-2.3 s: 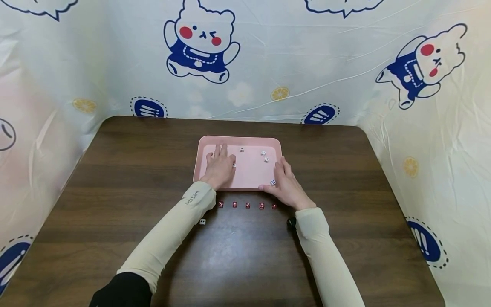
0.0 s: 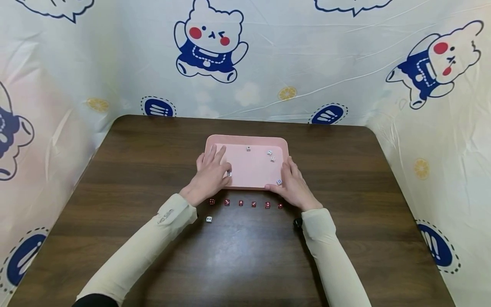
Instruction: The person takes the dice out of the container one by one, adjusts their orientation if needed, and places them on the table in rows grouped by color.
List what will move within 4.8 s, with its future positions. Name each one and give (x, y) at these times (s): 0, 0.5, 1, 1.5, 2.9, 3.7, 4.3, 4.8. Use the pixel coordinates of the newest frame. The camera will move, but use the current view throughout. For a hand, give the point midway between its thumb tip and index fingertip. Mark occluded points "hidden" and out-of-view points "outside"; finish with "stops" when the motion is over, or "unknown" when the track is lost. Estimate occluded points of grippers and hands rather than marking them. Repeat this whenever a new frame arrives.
white die: (230, 174) (228, 178) (226, 183) (226, 189) (226, 206) (226, 211) (226, 215) (226, 216)
left hand: (221, 177) (220, 181) (217, 186) (217, 192) (218, 208) (219, 213) (218, 215) (218, 217)

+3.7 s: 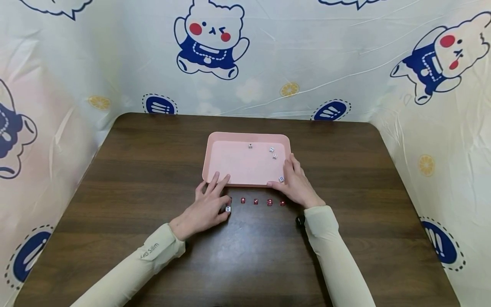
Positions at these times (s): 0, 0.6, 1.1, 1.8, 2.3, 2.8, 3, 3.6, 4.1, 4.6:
left hand: (221, 211) (220, 213) (220, 215) (221, 215) (221, 215) (224, 215) (226, 213) (235, 180) (233, 154) (238, 143)

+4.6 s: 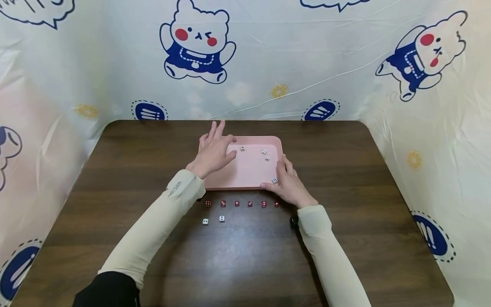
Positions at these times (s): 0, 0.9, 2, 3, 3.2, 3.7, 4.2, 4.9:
white die: (242, 148) (242, 148) (243, 150) (241, 155) (240, 155) (239, 156) stops
left hand: (228, 146) (232, 145) (236, 153) (233, 158) (233, 158) (232, 158) (231, 159) (228, 160)

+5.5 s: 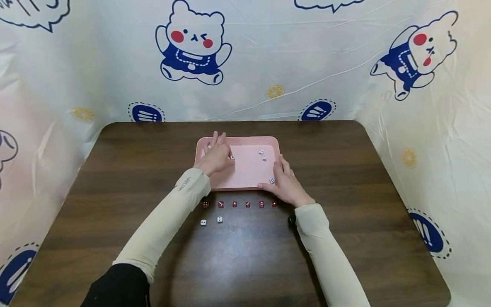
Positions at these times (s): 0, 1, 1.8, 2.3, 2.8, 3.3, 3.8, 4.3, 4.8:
white die: (232, 158) (231, 161) (232, 166) (231, 170) (232, 175) (232, 180) (233, 190) (234, 196) (233, 203)
left hand: (223, 162) (223, 167) (222, 171) (221, 174) (222, 179) (223, 185) (224, 194) (226, 201) (226, 207)

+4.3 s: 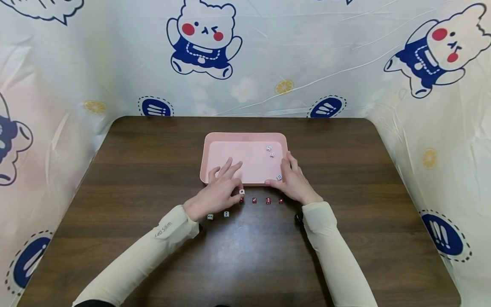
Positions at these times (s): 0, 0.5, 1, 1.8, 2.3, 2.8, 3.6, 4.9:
white die: (242, 192) (241, 199) (242, 203) (241, 209) (241, 211) stops
left hand: (233, 196) (233, 202) (234, 206) (233, 211) (233, 212) (233, 213) (232, 213) (190, 159)

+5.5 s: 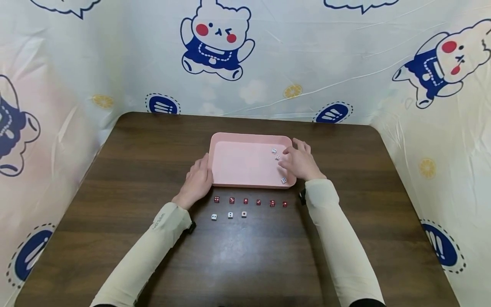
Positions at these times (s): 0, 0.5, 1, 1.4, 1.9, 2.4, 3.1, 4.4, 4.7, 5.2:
white die: (277, 158) (277, 158) (277, 157) (277, 158) (278, 159) (281, 160) (284, 161) (283, 161) (281, 164) (275, 173)
left hand: (201, 160) (205, 162) (205, 162) (206, 163) (208, 163) (211, 165) (211, 165) unknown
right hand: (275, 159) (271, 159) (271, 160) (269, 161) (271, 162) (274, 163) (280, 165) (278, 166) (275, 168) (270, 175)

